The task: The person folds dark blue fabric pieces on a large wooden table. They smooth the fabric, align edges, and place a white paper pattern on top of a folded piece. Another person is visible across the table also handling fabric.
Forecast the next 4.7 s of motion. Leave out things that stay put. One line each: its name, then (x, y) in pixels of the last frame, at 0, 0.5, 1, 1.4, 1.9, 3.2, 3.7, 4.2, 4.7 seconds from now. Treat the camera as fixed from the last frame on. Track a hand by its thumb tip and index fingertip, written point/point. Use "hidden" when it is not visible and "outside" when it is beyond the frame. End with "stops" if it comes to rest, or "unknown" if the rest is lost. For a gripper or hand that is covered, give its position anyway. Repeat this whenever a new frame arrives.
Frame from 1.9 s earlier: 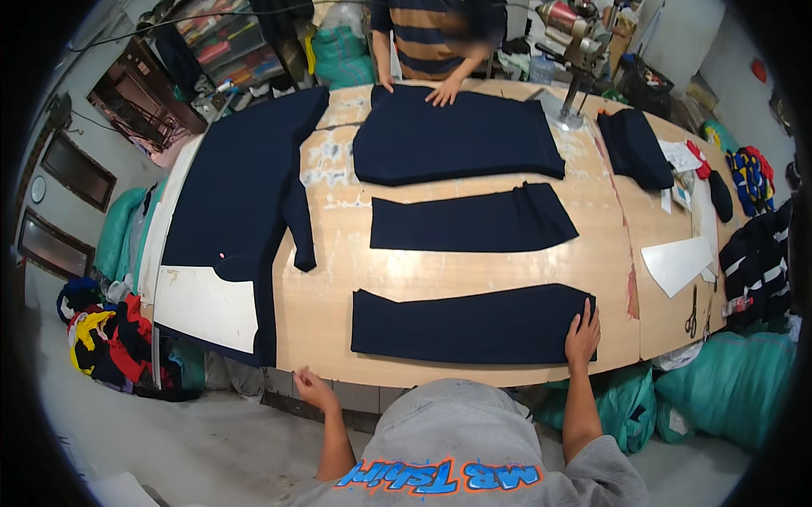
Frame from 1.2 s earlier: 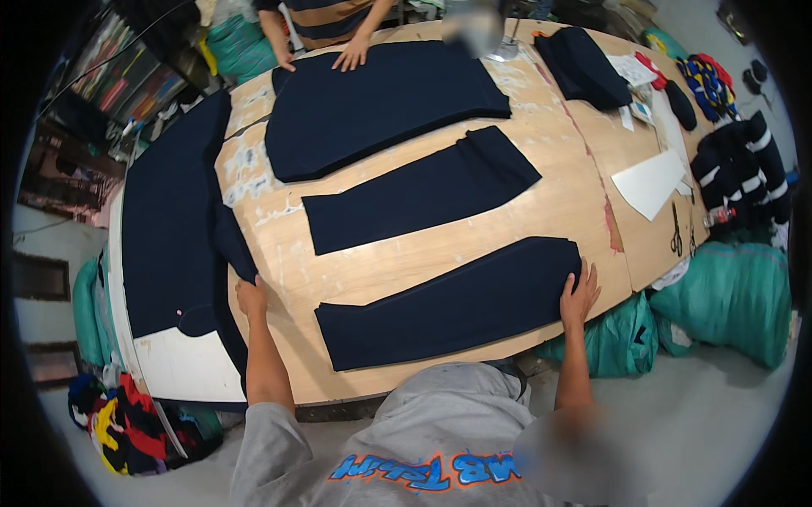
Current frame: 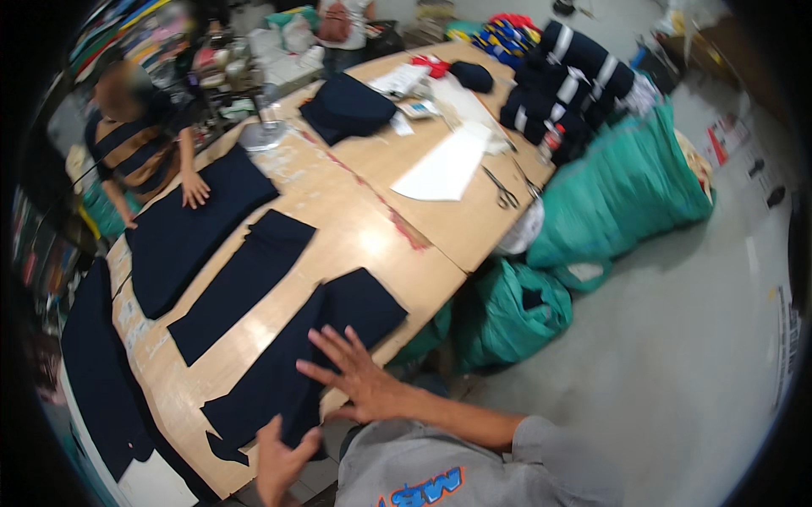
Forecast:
dark blue fabric offcut bunch: (302, 387) (526, 302) (526, 294) stops
dark blue fabric sleeve piece: (241, 284) (241, 284) (241, 284) (241, 284) (241, 284) (225, 327) (218, 316) (295, 186) (411, 133)
left hand: (314, 434)/(283, 419) (485, 332)/(478, 330) (363, 427)/(362, 432) (377, 444)/(377, 442) (224, 432)/(225, 424) (161, 383)/(160, 380) (123, 383)/(112, 357) (118, 143)/(121, 155) (308, 59)/(303, 71)
right hand: (336, 406)/(302, 363) (538, 313)/(546, 288) (534, 317)/(535, 313) (525, 331)/(525, 330) (462, 292)/(456, 291) (304, 240)/(310, 234) (364, 201)/(358, 200) (474, 197)/(461, 188) (514, 175)/(511, 178)

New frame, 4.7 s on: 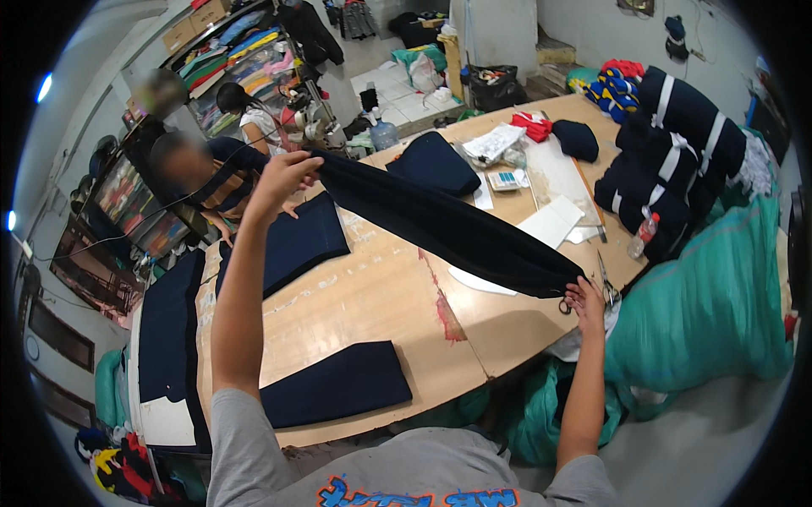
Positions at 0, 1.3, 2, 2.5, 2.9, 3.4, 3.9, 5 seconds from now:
dark blue fabric sleeve piece: (444, 228) (477, 274) (474, 267) (484, 219) (497, 269) (465, 222) (333, 367) (206, 400)
left hand: (319, 160)/(318, 170) (391, 240)/(383, 246) (385, 226)/(378, 232) (364, 198)/(365, 203) (392, 268)/(394, 272) (332, 232)/(340, 233) (217, 373)/(225, 375) (246, 382)/(241, 368)
right hand: (581, 277)/(580, 278) (569, 275)/(573, 273) (563, 273)/(566, 268) (592, 247)/(594, 247) (589, 264)/(590, 264) (617, 214)/(617, 209) (509, 318)/(509, 315) (249, 407)/(257, 365)

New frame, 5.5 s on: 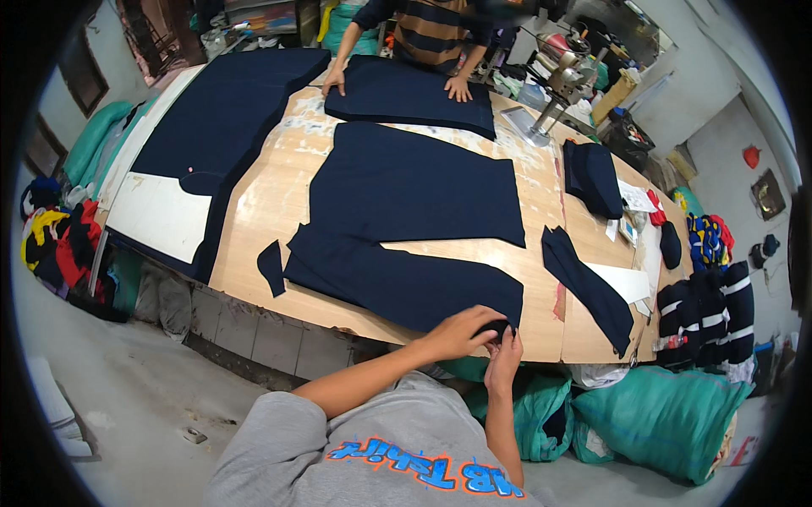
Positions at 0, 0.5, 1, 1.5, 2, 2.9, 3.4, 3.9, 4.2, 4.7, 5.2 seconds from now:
dark blue fabric sleeve piece: (406, 281) (426, 288) (498, 265) (425, 331) (402, 323) (543, 241) (593, 258) (425, 283) (411, 284) (414, 283) (418, 287)
left hand: (494, 337)/(503, 316) (333, 280)/(342, 266) (420, 326)/(428, 315) (358, 270)/(363, 241) (357, 289)/(363, 289) (579, 112)/(490, 117) (573, 31)/(576, 75) (296, 269)/(307, 271) (278, 280)/(282, 277) (308, 296)/(299, 294) (286, 297)/(284, 302)
right hand: (509, 328)/(502, 321) (547, 333)/(525, 326) (655, 155)/(623, 146) (364, 262)/(371, 268) (432, 321)/(435, 315) (665, 227)/(651, 211) (664, 250)/(683, 212) (292, 301)/(293, 294) (400, 273)/(396, 268) (498, 304)/(513, 299) (511, 285)/(514, 283)

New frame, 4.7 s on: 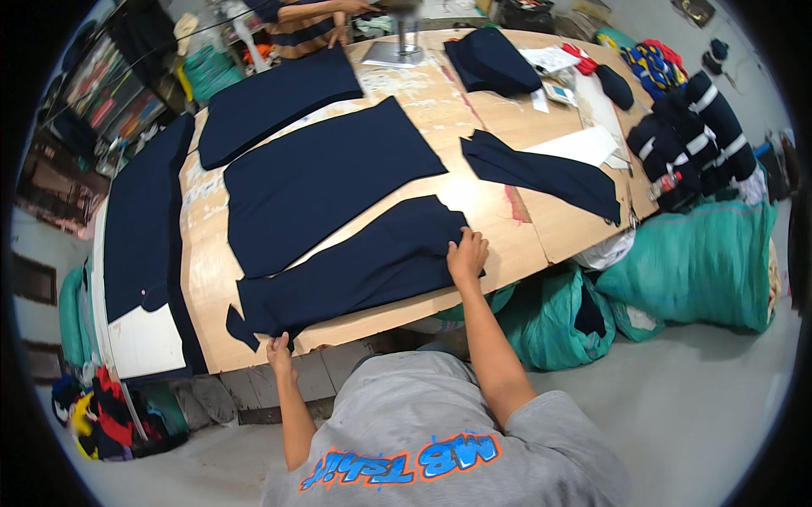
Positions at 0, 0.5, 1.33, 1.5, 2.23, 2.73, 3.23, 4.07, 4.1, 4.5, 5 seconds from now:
dark blue fabric sleeve piece: (362, 269) (363, 272) (347, 317) (351, 305) (356, 272) (359, 276) (360, 273) (352, 278) (353, 276) (363, 273) (363, 273)
left hand: (284, 331)/(279, 333) (266, 345)/(269, 348) (203, 330)/(210, 337) (204, 309)/(211, 316) (240, 302)/(244, 306) (241, 309)/(246, 312) (248, 314)/(250, 317) (262, 309)/(253, 301) (268, 307)/(261, 297) (306, 289)/(290, 271) (294, 293)/(277, 277)
right hand: (453, 244)/(466, 230) (452, 220)/(455, 215) (529, 254)/(530, 252) (510, 252)/(510, 255) (478, 249)/(478, 250) (484, 260)/(485, 261) (484, 261)/(490, 260) (487, 261)/(491, 249) (484, 258)/(488, 244) (385, 249)/(392, 227) (426, 247)/(440, 225)

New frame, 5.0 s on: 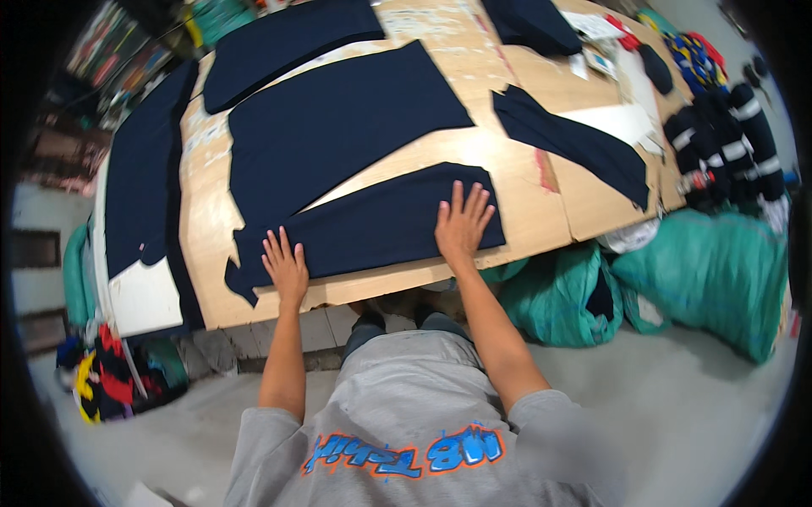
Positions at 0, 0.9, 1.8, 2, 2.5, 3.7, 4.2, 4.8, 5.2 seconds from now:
left hand: (298, 247)/(280, 229) (349, 261)/(331, 243) (336, 252)/(321, 237) (337, 255)/(319, 239) (411, 259)/(398, 235) (434, 273)/(427, 244) (420, 261)/(411, 237) (403, 239)/(391, 214) (426, 240)/(415, 209)
right hand: (445, 204)/(461, 182) (495, 230)/(506, 233) (507, 217)/(511, 223) (504, 220)/(509, 227) (490, 204)/(497, 207) (475, 168)/(480, 164) (483, 169)/(489, 158) (486, 229)/(495, 206) (469, 250)/(467, 228)

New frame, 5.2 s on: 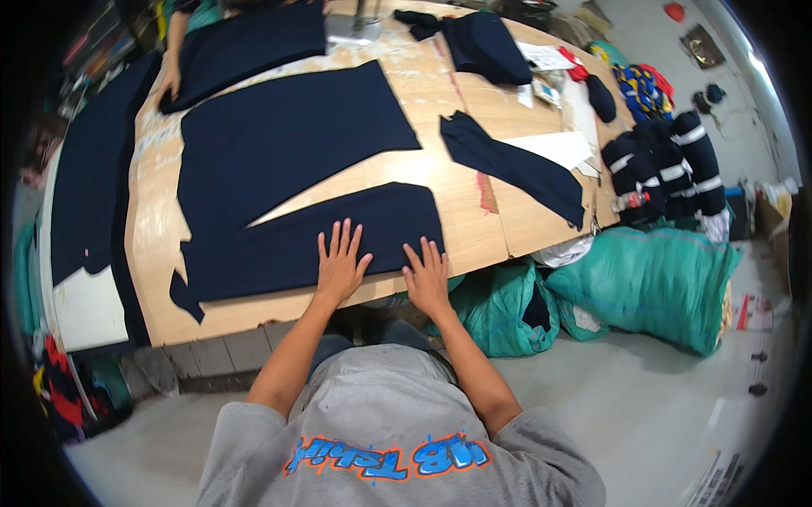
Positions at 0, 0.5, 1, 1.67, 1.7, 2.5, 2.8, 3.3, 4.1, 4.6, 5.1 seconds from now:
dark blue fabric sleeve piece: (516, 165) (516, 165) (496, 175) (529, 170) (531, 170) (427, 286) (327, 258) (309, 241) (312, 249) stops
left hand: (369, 257)/(359, 226) (356, 253)/(346, 226) (460, 147)/(446, 142) (454, 120)/(450, 124) (455, 116)/(451, 120) (263, 273)/(270, 277) (163, 251)/(174, 253) (196, 278)/(203, 287) (196, 285)/(201, 290) (195, 287)/(195, 294) (193, 290)/(190, 294)
right hand: (411, 267)/(409, 246) (507, 241)/(505, 233) (566, 223)/(570, 226) (609, 189)/(608, 189) (613, 187)/(612, 187) (582, 253)/(582, 244) (520, 213)/(521, 204) (445, 232)/(438, 231) (444, 247)/(440, 245) stops

